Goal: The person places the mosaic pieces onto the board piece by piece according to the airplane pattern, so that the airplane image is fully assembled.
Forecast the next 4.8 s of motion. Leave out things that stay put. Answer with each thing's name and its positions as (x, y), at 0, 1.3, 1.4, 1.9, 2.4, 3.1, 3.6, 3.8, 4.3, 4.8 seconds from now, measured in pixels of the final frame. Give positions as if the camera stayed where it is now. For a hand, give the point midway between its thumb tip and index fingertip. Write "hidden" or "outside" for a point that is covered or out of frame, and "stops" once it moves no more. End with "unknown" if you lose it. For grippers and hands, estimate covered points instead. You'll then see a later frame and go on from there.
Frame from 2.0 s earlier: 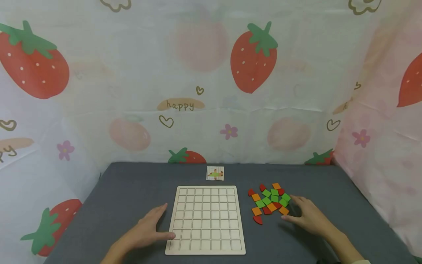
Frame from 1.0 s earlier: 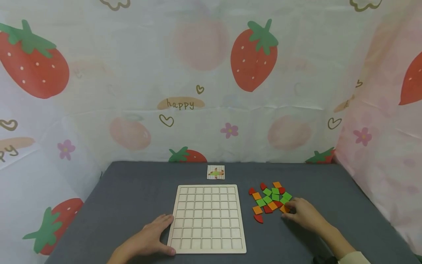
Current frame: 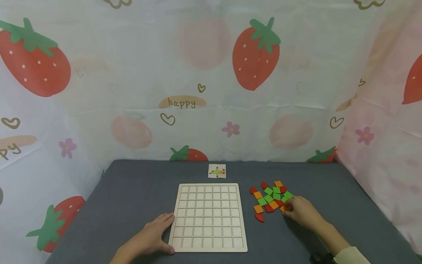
orange square tile: (284, 208) (260, 205) (258, 204) (249, 204) (239, 208) (235, 211) stops
right hand: (275, 207) (254, 200) (253, 200) (244, 201) (235, 204) (231, 207) (230, 207) (230, 207) (230, 206) (247, 192)

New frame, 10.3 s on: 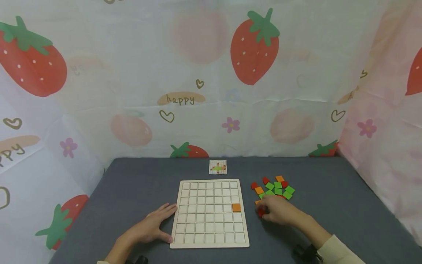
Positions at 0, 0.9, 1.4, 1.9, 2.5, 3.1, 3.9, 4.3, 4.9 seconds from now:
red quarter-circle tile: (261, 213) (251, 198) (244, 196) (237, 196) (234, 197) stops
right hand: (253, 209) (245, 195) (238, 193) (231, 193) (228, 195) (229, 195) (234, 181) (249, 179) (259, 193)

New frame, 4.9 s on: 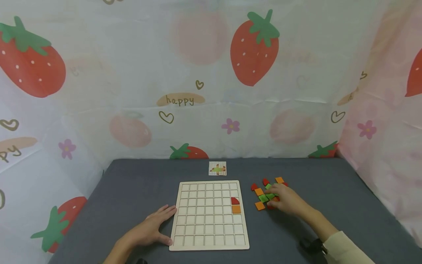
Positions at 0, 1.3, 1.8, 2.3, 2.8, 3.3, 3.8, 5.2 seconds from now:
red quarter-circle tile: (270, 205) (270, 206) (270, 207) (265, 207) (255, 209) (242, 214) (238, 217) (238, 216)
right hand: (259, 194) (261, 204) (261, 205) (256, 203) (247, 205) (236, 210) (230, 212) (230, 213)

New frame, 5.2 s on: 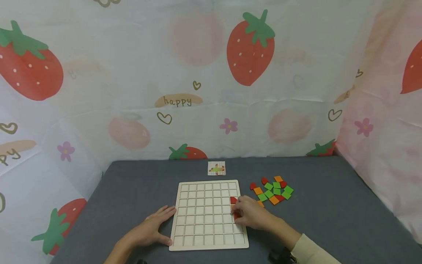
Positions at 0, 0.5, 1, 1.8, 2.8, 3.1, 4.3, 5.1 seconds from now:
right hand: (229, 213) (229, 212) (230, 214) (230, 215) (235, 206) (244, 198) (265, 197) (265, 200)

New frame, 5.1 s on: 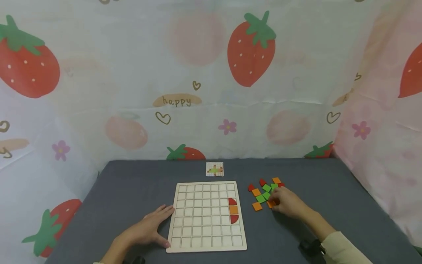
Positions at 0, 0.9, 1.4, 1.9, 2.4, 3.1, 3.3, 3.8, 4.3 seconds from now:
orange square tile: (271, 204) (269, 204) (263, 201) (254, 198) (246, 198) (230, 204) (226, 206) (224, 209) (224, 209)
right hand: (263, 201) (262, 199) (256, 197) (249, 194) (240, 195) (225, 199) (222, 202) (220, 205) (219, 206)

